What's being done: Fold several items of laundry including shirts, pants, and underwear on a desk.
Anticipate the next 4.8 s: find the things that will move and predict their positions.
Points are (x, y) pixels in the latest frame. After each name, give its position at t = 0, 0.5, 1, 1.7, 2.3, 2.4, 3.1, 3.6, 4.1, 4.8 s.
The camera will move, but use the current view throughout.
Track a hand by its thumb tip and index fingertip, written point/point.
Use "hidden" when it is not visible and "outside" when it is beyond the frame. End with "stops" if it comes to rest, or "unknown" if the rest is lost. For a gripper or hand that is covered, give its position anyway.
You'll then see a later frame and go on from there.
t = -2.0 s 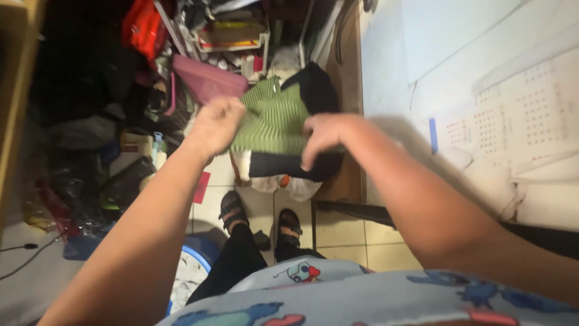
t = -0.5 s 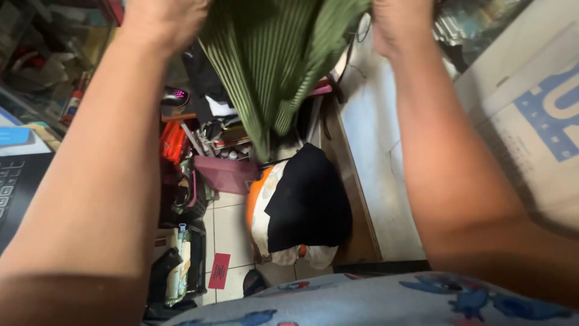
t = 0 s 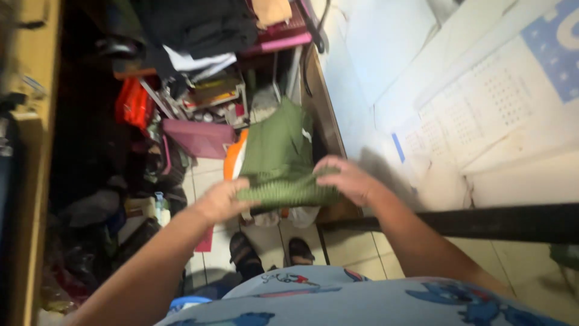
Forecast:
green ribbed garment: (279, 161) (278, 176) (286, 159) (289, 168) (282, 165) (281, 165) (287, 157) (288, 153) (284, 159) (288, 164)
left hand: (256, 203)/(252, 195) (266, 220)/(262, 216) (257, 131)/(238, 124) (288, 141)/(282, 121) (293, 135)/(292, 129) (293, 134)/(295, 132) (304, 139)/(312, 140) (299, 125)/(304, 127) (263, 163)/(245, 156) (261, 194)/(265, 197)
right hand: (318, 181)/(316, 171) (315, 202)/(312, 195) (309, 122)/(321, 116) (314, 186)/(319, 183) (313, 181)/(324, 172) (314, 181)/(323, 171) (315, 163)/(307, 160) (322, 150)/(296, 167) (300, 166)/(313, 170) (312, 161)/(310, 158)

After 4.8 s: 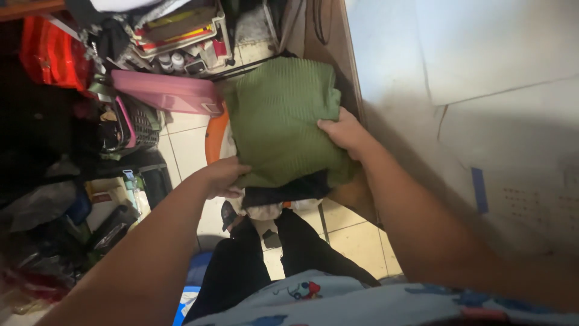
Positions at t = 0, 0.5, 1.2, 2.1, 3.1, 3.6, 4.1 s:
green ribbed garment: (282, 122) (275, 105) (278, 122) (264, 138) hidden outside outside
black garment: (288, 190) (288, 190) (288, 190) (288, 190) (288, 190) (288, 190) (236, 92)
left hand: (249, 167)/(254, 166) (265, 167)/(267, 182) (254, 173)/(265, 169) (239, 141)/(243, 142) unknown
right hand: (318, 120)/(314, 111) (318, 114)/(327, 108) (306, 135)/(316, 141) (308, 146)/(306, 142) unknown

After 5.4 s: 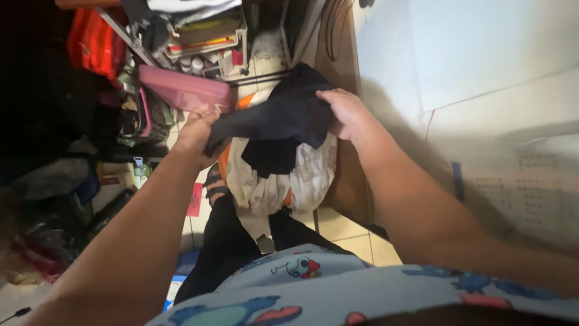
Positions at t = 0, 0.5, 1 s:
black garment: (282, 120) (278, 132) (275, 176)
left hand: (217, 110)/(220, 106) (244, 153)/(220, 108) (258, 123)/(256, 103)
right hand: (319, 93)/(319, 92) (330, 62)/(327, 52) (290, 96)/(279, 81)

